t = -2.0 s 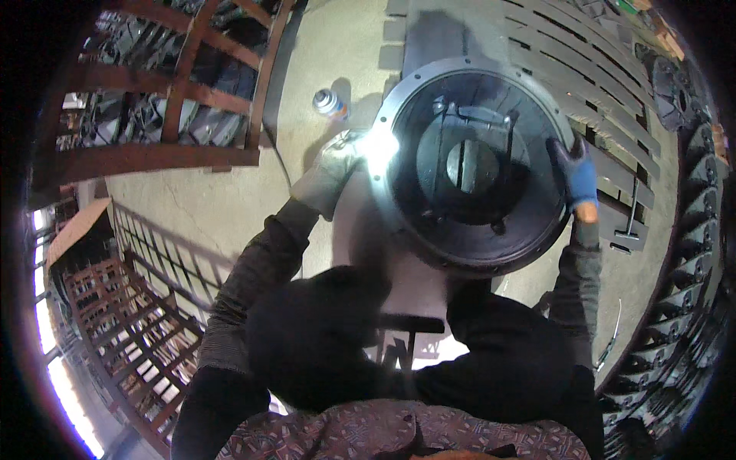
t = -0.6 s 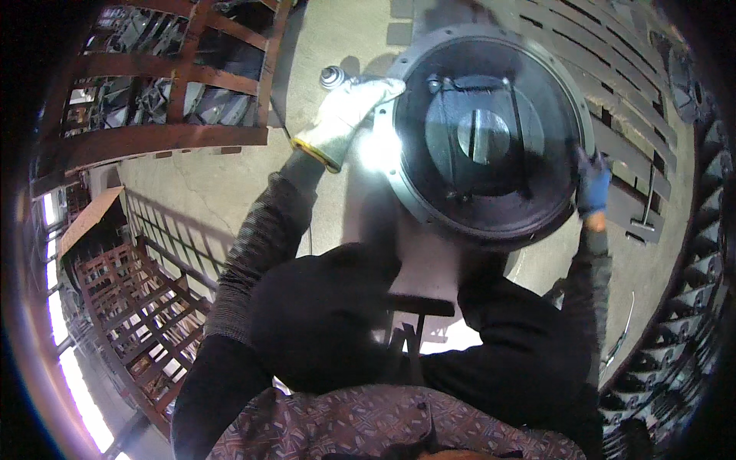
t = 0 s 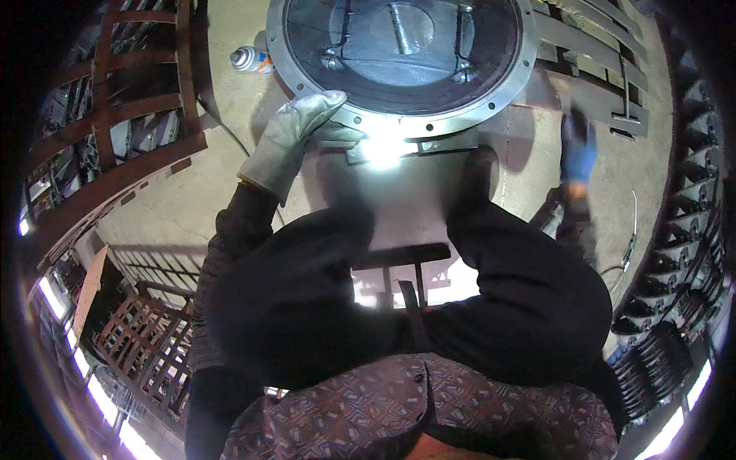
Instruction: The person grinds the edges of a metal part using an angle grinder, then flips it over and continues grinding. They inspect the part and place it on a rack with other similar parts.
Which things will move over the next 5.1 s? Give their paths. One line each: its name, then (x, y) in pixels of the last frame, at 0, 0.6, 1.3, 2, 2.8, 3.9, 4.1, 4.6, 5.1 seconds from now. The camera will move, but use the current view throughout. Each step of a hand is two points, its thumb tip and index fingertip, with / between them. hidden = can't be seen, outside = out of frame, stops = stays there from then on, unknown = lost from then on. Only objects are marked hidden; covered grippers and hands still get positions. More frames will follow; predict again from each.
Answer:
corded angle grinder: (549, 214) (549, 214) (600, 305) (491, 226) (483, 218) (480, 224) (476, 227) (473, 234) (481, 318)
left hand: (326, 93)/(339, 96) (342, 145)/(352, 137) (544, 444)/(569, 421) (505, 269)/(523, 218) (484, 246)/(500, 208) (492, 228)/(504, 199) (491, 231)/(502, 203) (486, 221)/(506, 197) (503, 292)/(547, 265)
right hand: (563, 124)/(564, 109) (545, 238)/(554, 234) (552, 423)/(582, 355) (493, 248)/(483, 239) (498, 228)/(464, 215) (502, 219)/(472, 207) (500, 217)/(471, 204) (499, 219)/(471, 205) (521, 257)/(507, 224)

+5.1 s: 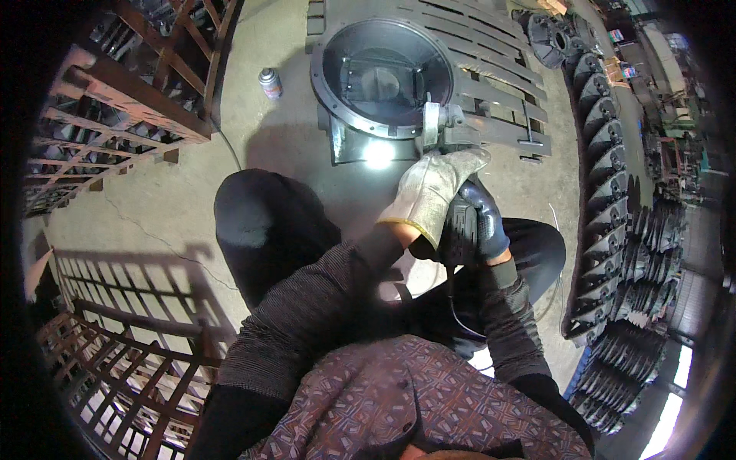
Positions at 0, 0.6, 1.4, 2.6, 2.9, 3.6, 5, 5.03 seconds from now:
dark round cast metal housing: (383, 78) (383, 78) (383, 78) (378, 96) (388, 111) (427, 172) (481, 107) (483, 105)
corded angle grinder: (455, 178) (646, 309) (490, 287) hidden hidden (464, 278) stops
metal T-handle wrench: (529, 129) (529, 129) (529, 129) (529, 129) (529, 129) (529, 129) (510, 153) (510, 151)
left hand: (462, 180)/(482, 159) (596, 236)/(601, 225) (423, 154)/(424, 151) (340, 58)/(318, 50) (351, 67)/(319, 69) (372, 147)/(368, 152) (473, 62)/(477, 65) (474, 58)/(478, 61)
right hand: (466, 185)/(452, 172) (606, 270)/(599, 235) (470, 282)/(479, 286) (390, 35)/(393, 22) (428, 82)/(435, 73) (491, 178)/(491, 179) (512, 153)/(517, 159) (511, 152)/(517, 156)

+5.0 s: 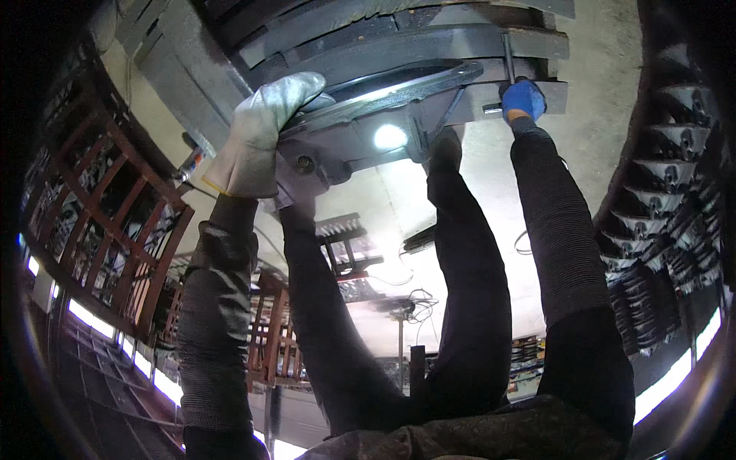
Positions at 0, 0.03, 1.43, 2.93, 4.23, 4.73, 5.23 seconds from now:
dark round cast metal housing: (374, 121) (372, 121) (358, 161) (357, 145) (366, 135) (371, 116) (366, 136)
metal T-handle wrench: (511, 76) (510, 75) (330, 288) (336, 208) (374, 214) stops
left hand: (301, 106)/(322, 85) (296, 104)/(317, 83) (338, 152)/(361, 130) (333, 146)/(340, 120) (294, 166)/(307, 134) (388, 172)/(412, 145) (317, 171)/(304, 143)
right hand: (504, 87)/(515, 93) (503, 87)/(514, 90) (369, 283)/(340, 247) (332, 202)/(328, 202) (372, 224)/(370, 218) (369, 218)/(370, 213) (367, 223)/(366, 219)

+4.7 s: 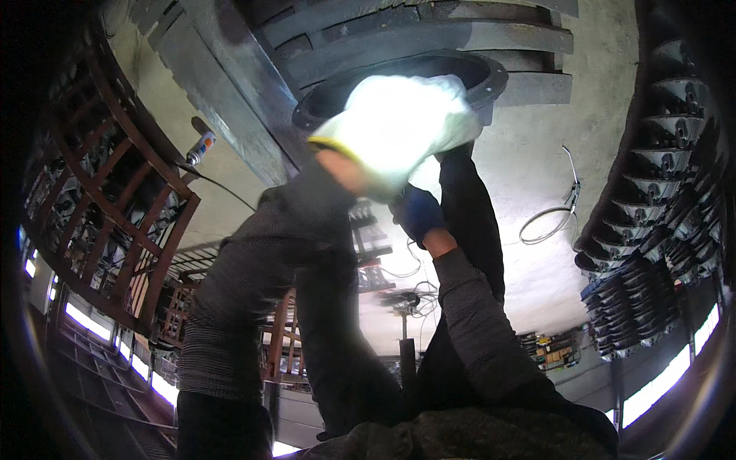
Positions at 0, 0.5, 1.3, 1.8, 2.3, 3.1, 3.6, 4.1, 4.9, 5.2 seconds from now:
dark round cast metal housing: (414, 86) (399, 111) (405, 99) (413, 103) (403, 110) (388, 105) (386, 107) (391, 110) (402, 110) (402, 109)
metal T-handle wrench: (398, 190) (396, 189) (404, 192) (460, 220) (476, 205) (462, 171) (464, 200) (478, 174) (558, 112) (530, 64)
left hand: (429, 138)/(451, 115) (352, 141)/(337, 116) (366, 104)/(373, 82) (378, 116)/(384, 93) (385, 141)/(382, 124) (397, 131)/(395, 131) (398, 132)/(395, 129) (404, 141)/(407, 128) (391, 148)/(384, 143) (389, 146)/(383, 143)
right hand: (390, 198)/(390, 194) (389, 202)/(388, 199) (396, 206)/(394, 200) (456, 248)/(459, 218) (482, 218)/(489, 187) (467, 136)/(461, 129) (488, 214)/(476, 199) (467, 147)/(461, 151) (558, 102)/(547, 98) (529, 75)/(519, 71)

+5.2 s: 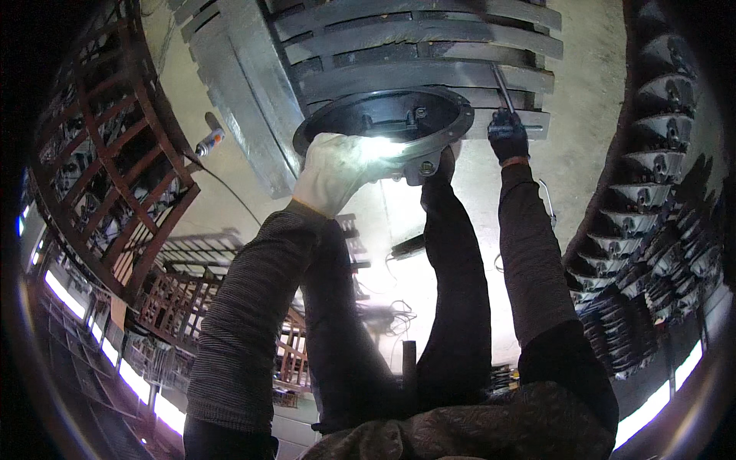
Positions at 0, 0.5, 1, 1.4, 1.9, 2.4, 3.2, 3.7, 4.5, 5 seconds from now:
dark round cast metal housing: (388, 132) (393, 133) (388, 191) (257, 370) (194, 391) (146, 362) (97, 348) (104, 300) (94, 253) (132, 191)
metal T-handle wrench: (507, 101) (487, 107) stops
left hand: (374, 161)/(369, 158) (382, 160)/(372, 163) (349, 248)/(343, 242) (251, 423)/(233, 410) (215, 412)/(208, 405) (171, 377)/(168, 373) (100, 357)/(95, 348) (86, 324)/(88, 315) (72, 259)/(77, 252) (111, 201)/(118, 196)
right hand: (509, 112)/(500, 108) (415, 157)/(419, 144) (425, 185)/(432, 161) (289, 332)/(290, 305) (194, 388)/(190, 377) (144, 375)/(137, 353) (108, 360)/(102, 344) (127, 269)/(124, 257) (106, 229)/(112, 223) (151, 160)/(154, 155)

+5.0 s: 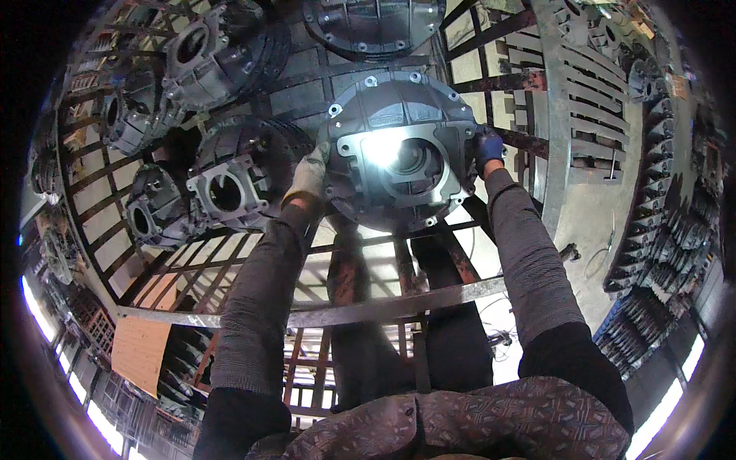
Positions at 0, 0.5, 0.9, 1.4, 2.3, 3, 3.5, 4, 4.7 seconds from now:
left hand: (323, 149)/(330, 152) (335, 143)/(337, 147) (337, 140)/(339, 144) (333, 142)/(337, 145) (333, 143)/(343, 147) (330, 144)/(342, 145) (317, 146)/(333, 147) (322, 142)/(341, 144) (326, 141)/(340, 139)

